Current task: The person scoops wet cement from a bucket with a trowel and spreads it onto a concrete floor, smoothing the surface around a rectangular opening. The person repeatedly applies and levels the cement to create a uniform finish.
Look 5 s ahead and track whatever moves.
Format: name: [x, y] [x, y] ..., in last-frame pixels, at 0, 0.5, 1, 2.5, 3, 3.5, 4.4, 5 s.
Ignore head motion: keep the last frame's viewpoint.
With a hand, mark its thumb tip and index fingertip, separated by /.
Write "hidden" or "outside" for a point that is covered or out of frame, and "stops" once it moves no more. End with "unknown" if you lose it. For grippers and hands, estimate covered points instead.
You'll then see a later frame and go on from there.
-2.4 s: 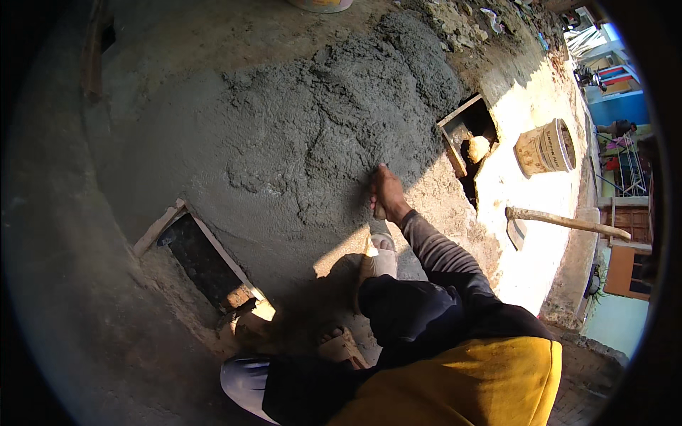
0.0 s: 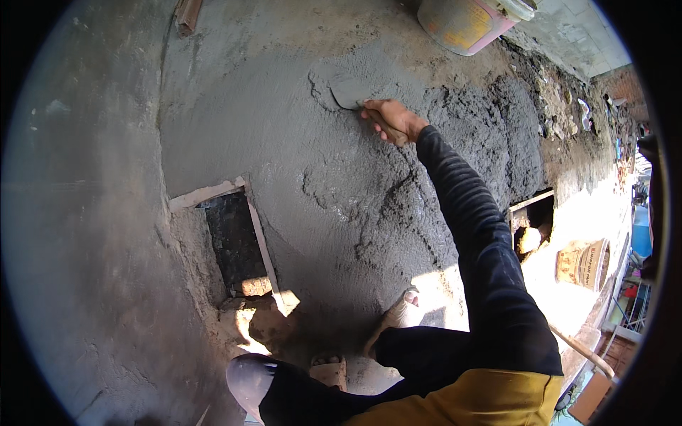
metal trowel with wooden handle: [358, 103] [323, 180] [503, 117] [500, 240] [497, 316] [512, 271] [513, 266] [519, 268]
right hand: [367, 102]/[366, 119] [349, 183]/[356, 189] [510, 119]/[501, 136] [505, 249]/[508, 250] [476, 308]/[481, 291] [508, 266]/[510, 257] [511, 252]/[508, 261] [513, 252]/[516, 269]

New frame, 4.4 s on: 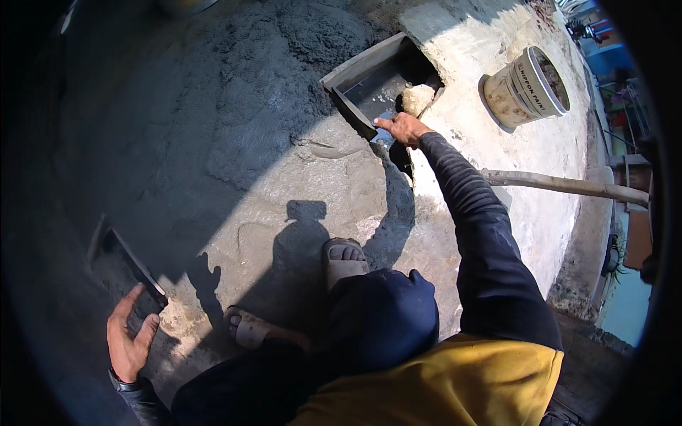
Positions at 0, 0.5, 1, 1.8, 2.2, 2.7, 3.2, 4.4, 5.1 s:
metal trowel with wooden handle: [369, 130] [371, 127] [378, 121] [492, 228] [482, 232] stops
hoe with long wooden handle: [559, 185] [559, 185] [559, 185] [559, 185] [547, 171] [505, 45] [426, 37] [466, 113] [400, 147]
left hand: [155, 322]/[136, 293] [166, 313]/[150, 281] [324, 118]/[331, 99] [339, 115]/[342, 111] [340, 114]/[342, 112] [341, 114]/[344, 109] [337, 119]/[345, 108] [331, 125]/[346, 108] [332, 120]/[351, 104]
right hand: [374, 119]/[393, 132] [380, 117]/[401, 134] [384, 121]/[397, 142] [472, 254]/[471, 266] [536, 183]/[535, 194] [482, 54]/[485, 60] [390, 36]/[400, 42] [405, 94]/[400, 97] [397, 157]/[370, 156]

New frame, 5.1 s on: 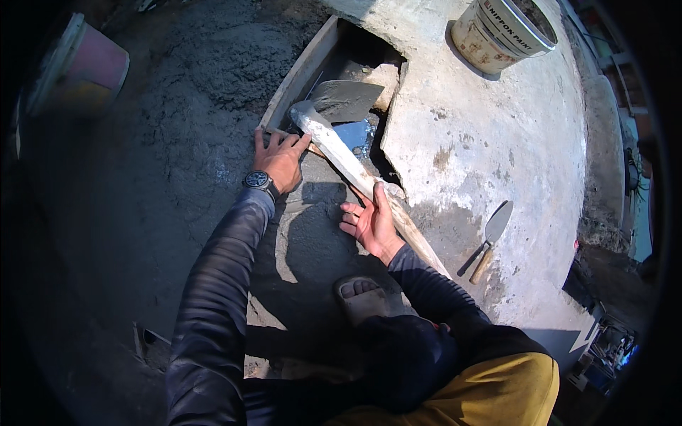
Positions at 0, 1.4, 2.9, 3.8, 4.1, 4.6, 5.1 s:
metal trowel with wooden handle: [492, 235] [492, 235] [465, 168] [332, 243] [313, 255] [419, 196] [444, 158]
hoe with long wooden handle: [373, 192] [411, 192] [418, 205] stops
left hand: [293, 165]/[307, 135] [291, 171]/[299, 143] [174, 326]/[162, 307] [191, 412]/[178, 401] [190, 396]/[177, 382] [279, 169]/[287, 137] [308, 153]/[310, 145]
right hand: [378, 182]/[349, 189] [412, 182]/[404, 195] [465, 220]/[460, 224] [339, 239]/[336, 252] [338, 254]/[345, 256] [421, 239]/[439, 233] [438, 203]/[444, 201]

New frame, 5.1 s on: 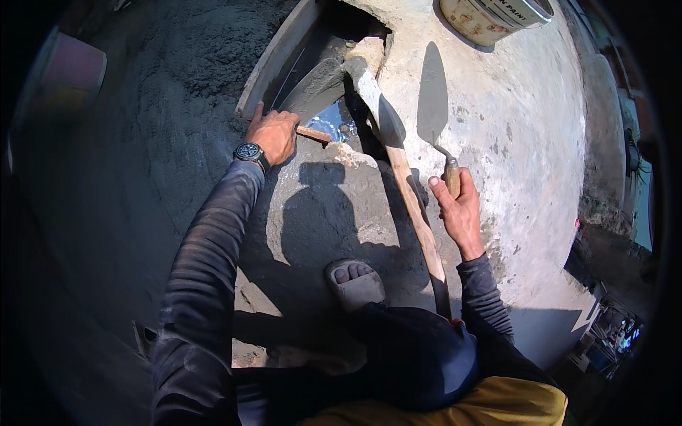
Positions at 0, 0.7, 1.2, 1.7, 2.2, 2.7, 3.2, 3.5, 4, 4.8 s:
metal trowel with wooden handle: [435, 130] [330, 114] [452, 162] [455, 153] stops
hoe with long wooden handle: [405, 181] [405, 181] [405, 181] [412, 167] [424, 179] [419, 144] [417, 144] [422, 142] [431, 171] [428, 189]
left hand: [290, 133]/[293, 125] [295, 132]/[302, 127] [295, 131]/[304, 125] [292, 131]/[305, 125] [294, 130]/[302, 126] [291, 130]/[300, 128] [295, 134]/[302, 126] [294, 135]/[301, 127] [294, 140]/[301, 124] [245, 352]/[232, 322]
right hand: [432, 180]/[438, 178] [358, 124]/[365, 110] [453, 184]/[463, 184] [400, 176]/[411, 135] [410, 182]/[418, 132] [419, 158]/[423, 118] [411, 157]/[421, 138] [412, 154]/[420, 137] [418, 170]/[425, 158] [467, 182]/[481, 182]

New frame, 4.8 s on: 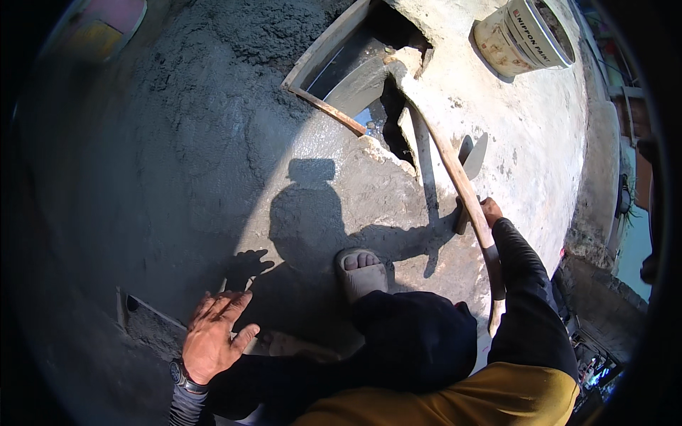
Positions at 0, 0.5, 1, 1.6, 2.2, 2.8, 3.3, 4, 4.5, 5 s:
metal trowel with wooden handle: [472, 170] [486, 124] [333, 204] [247, 231] [284, 160] [254, 75] [221, 26] [290, 18] [274, 52] [280, 140]
left hand: [259, 328]/[247, 295] [262, 360]/[252, 327] [256, 398]/[244, 373] [270, 406]/[251, 379] [262, 403]/[240, 377] [256, 394]/[237, 369] [248, 389]/[232, 363] [246, 383]/[229, 356] [248, 386]/[230, 361] [253, 391]/[235, 364]
right hand: [471, 195]/[483, 198] [490, 154]/[488, 156] [349, 215]/[359, 223] [273, 242]/[290, 236] [298, 156]/[316, 134] [263, 64]/[296, 58] [240, 12]/[260, 29] [311, 23]/[329, 16] [302, 51]/[315, 42] [308, 123]/[317, 106]

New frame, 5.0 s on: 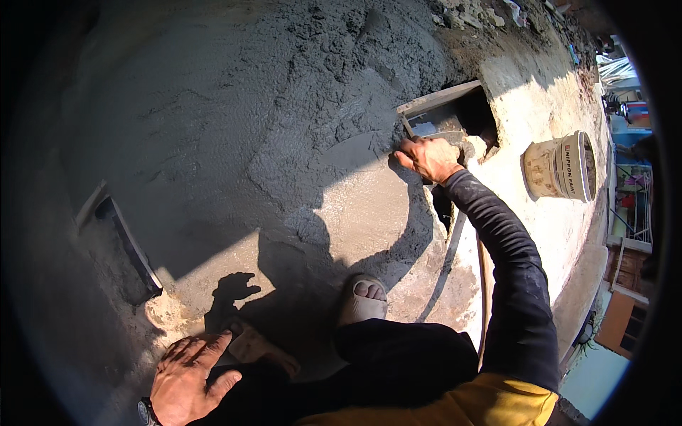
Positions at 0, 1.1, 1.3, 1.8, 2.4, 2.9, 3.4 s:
metal trowel with wooden handle: [368, 149] [340, 44] [352, 41] [444, 188] [349, 261] [321, 103] [308, 227]
left hand: [236, 376]/[222, 337] [258, 394]/[245, 357] [260, 381]/[251, 346] outside outside outside outside
right hand: [399, 150]/[408, 142] [350, 53]/[370, 62] [372, 46]/[382, 72] [446, 175]/[435, 198] [372, 276]/[385, 262] [327, 105]/[347, 97] [333, 234]/[347, 214]

